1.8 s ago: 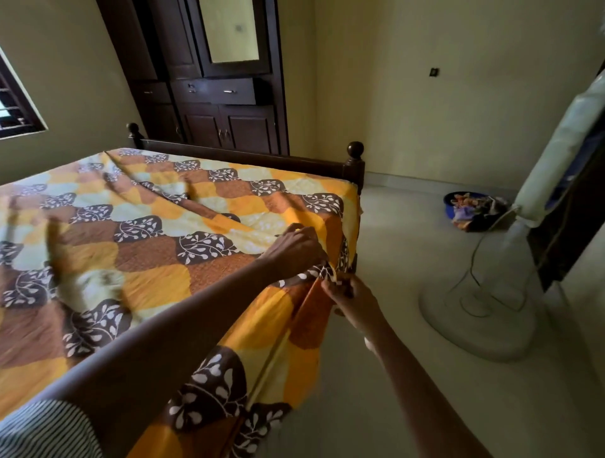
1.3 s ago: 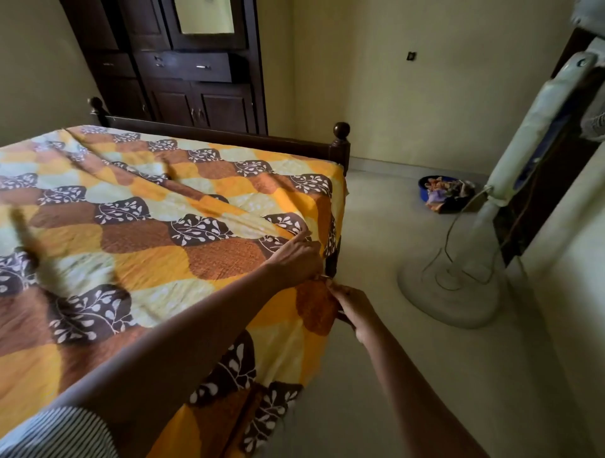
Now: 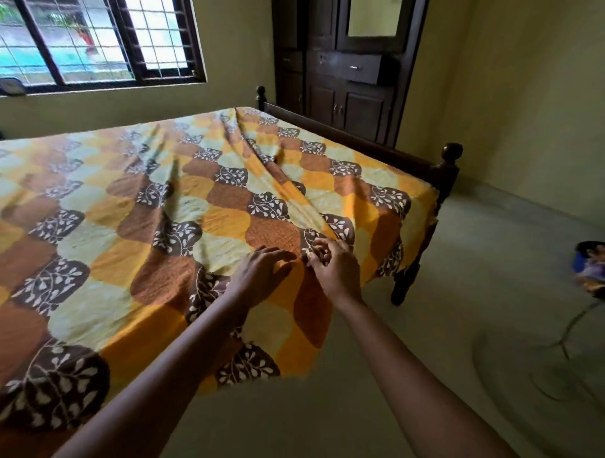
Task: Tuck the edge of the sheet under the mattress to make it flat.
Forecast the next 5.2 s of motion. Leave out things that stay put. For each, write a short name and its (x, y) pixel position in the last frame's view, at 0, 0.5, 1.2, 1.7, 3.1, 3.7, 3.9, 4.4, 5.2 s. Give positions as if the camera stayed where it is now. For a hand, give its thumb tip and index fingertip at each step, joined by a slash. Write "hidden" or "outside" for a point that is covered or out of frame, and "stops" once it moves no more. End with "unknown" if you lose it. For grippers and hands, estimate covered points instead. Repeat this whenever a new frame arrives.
orange and brown patterned bedsheet: (184, 217) (192, 200) (205, 184) (210, 215) (186, 250) (199, 244) (202, 242) (207, 246) (213, 241)
right hand: (313, 250)/(318, 240) (328, 228)/(331, 230) (338, 230)/(339, 234) (307, 330)/(321, 329) (278, 349)/(276, 360) (293, 345)/(291, 349) (296, 341)/(289, 331) (299, 324)/(278, 311) (304, 307)/(290, 300)

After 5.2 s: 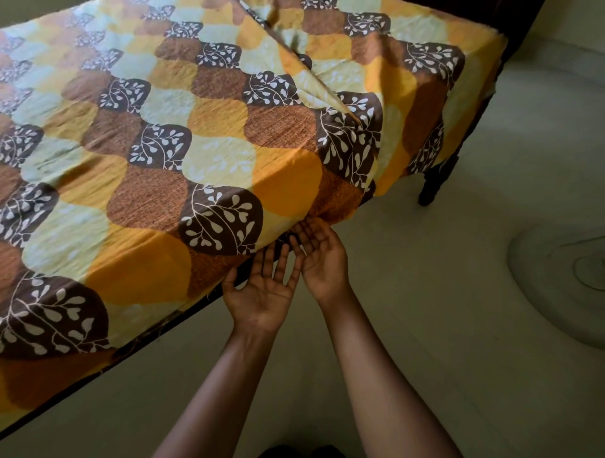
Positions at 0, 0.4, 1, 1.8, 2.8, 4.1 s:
orange and brown patterned bedsheet: (194, 146) (195, 139) (174, 159) (156, 171) (154, 184) (75, 195)
left hand: (242, 257)/(269, 238) (254, 260)/(269, 241) (178, 331)/(188, 326) (180, 319)/(187, 328) (128, 348)/(155, 326) outside/(38, 373)
right hand: (320, 221)/(303, 214) (322, 208)/(303, 203) (208, 292)/(209, 285) (217, 296)/(219, 300) (222, 272)/(200, 274) (143, 322)/(123, 322)

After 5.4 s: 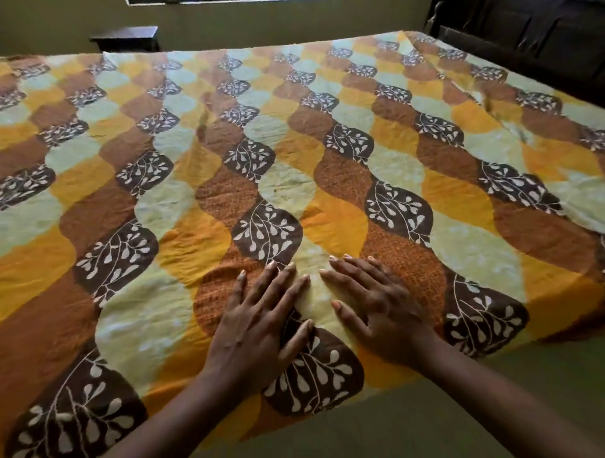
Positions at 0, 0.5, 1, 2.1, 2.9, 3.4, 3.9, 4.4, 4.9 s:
orange and brown patterned bedsheet: (279, 198) (279, 198) (279, 198) (445, 126) (505, 176) (509, 185) (502, 183) (502, 185) (503, 194)
left hand: (312, 316)/(303, 273) (309, 317)/(304, 277) (318, 321)/(300, 277) outside outside unknown
right hand: (334, 299)/(323, 265) (333, 299)/(326, 268) (329, 304)/(318, 275) outside outside outside outside outside outside

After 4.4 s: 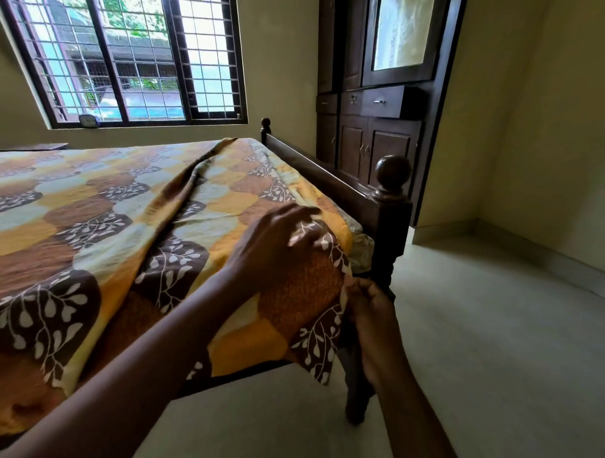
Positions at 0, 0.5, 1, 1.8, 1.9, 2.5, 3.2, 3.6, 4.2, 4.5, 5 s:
orange and brown patterned bedsheet: (151, 231) (151, 240) (171, 239) (201, 221) (203, 218) (210, 215) (205, 235) (205, 236) (211, 244) (214, 245) (207, 244)
left hand: (318, 232)/(313, 213) (285, 236)/(285, 245) (366, 241)/(364, 248) (394, 237)/(399, 242) (400, 242)/(401, 244) (391, 253)/(400, 252) (362, 320)/(377, 328) (365, 361)/(363, 362) (390, 394)/(377, 391) (389, 389)/(375, 384) (386, 378)/(369, 371)
right hand: (346, 280)/(339, 281) (336, 250)/(334, 259) (397, 268)/(384, 278) (395, 252)/(391, 264) (405, 257)/(392, 268) (409, 270)/(409, 264) (385, 289)/(372, 291) (387, 306)/(375, 313) (397, 323)/(382, 325) (382, 320)/(373, 331) (380, 331)/(359, 324)

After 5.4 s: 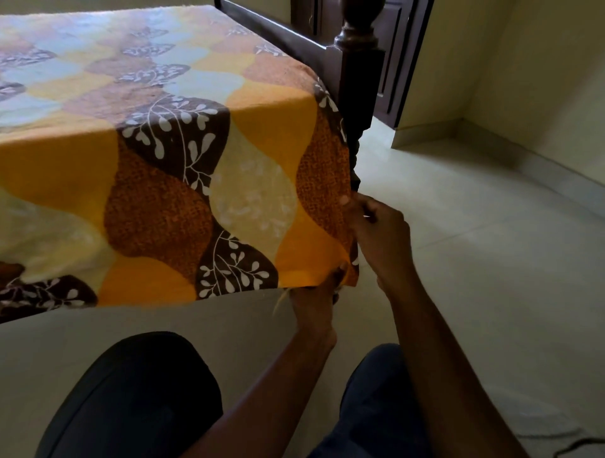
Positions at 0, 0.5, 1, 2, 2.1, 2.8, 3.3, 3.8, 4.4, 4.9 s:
orange and brown patterned bedsheet: (161, 142) (154, 138) (126, 133) (136, 131) (136, 129) (137, 121) (144, 121) (141, 121) (129, 122) (96, 126)
left hand: (341, 269)/(325, 269) (314, 278)/(314, 285) (211, 190)/(243, 191) (194, 204)/(256, 206) (195, 206)/(256, 204) (191, 200)/(255, 189) (204, 209)/(256, 202) (210, 212)/(257, 197) (203, 240)/(220, 241) (136, 264)/(141, 261)
right hand: (341, 196)/(342, 192) (332, 190)/(327, 192) (330, 183)/(333, 192) (326, 180)/(332, 197) (327, 179)/(332, 193) (341, 156)/(314, 158) (333, 192)/(344, 191) (338, 163)/(306, 161) (284, 225)/(278, 216) (171, 233)/(178, 227)

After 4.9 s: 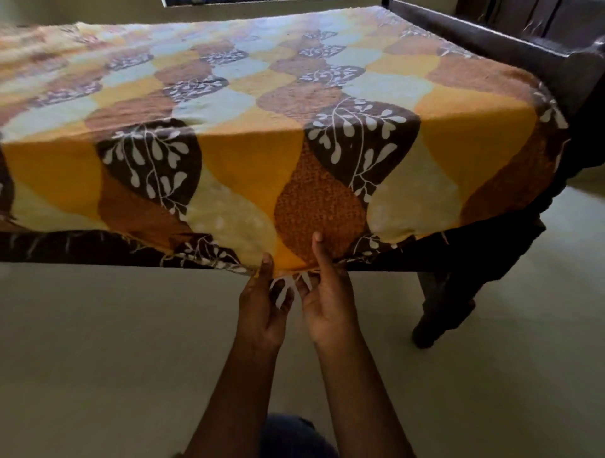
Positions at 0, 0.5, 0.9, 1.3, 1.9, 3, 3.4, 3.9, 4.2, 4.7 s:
orange and brown patterned bedsheet: (274, 123) (245, 123) (233, 126) (239, 121) (246, 124) (240, 114) (234, 114) (190, 117) (180, 122) (183, 127)
left hand: (268, 254)/(272, 252) (215, 247)/(217, 247) (200, 250)/(203, 259) (224, 214)/(269, 222) (223, 221)/(285, 223) (249, 225)/(282, 220) (167, 227)/(189, 233) (163, 229)/(189, 219) (189, 245)/(195, 243) (126, 214)/(167, 217)
right hand: (311, 237)/(314, 231) (307, 241)/(314, 248) (321, 249)/(320, 247) (339, 245)/(340, 251) (388, 253)/(355, 234) (381, 257)/(371, 241) (267, 264)/(262, 255) (208, 240)/(216, 226) (207, 247)/(216, 242) (216, 244)/(233, 246)

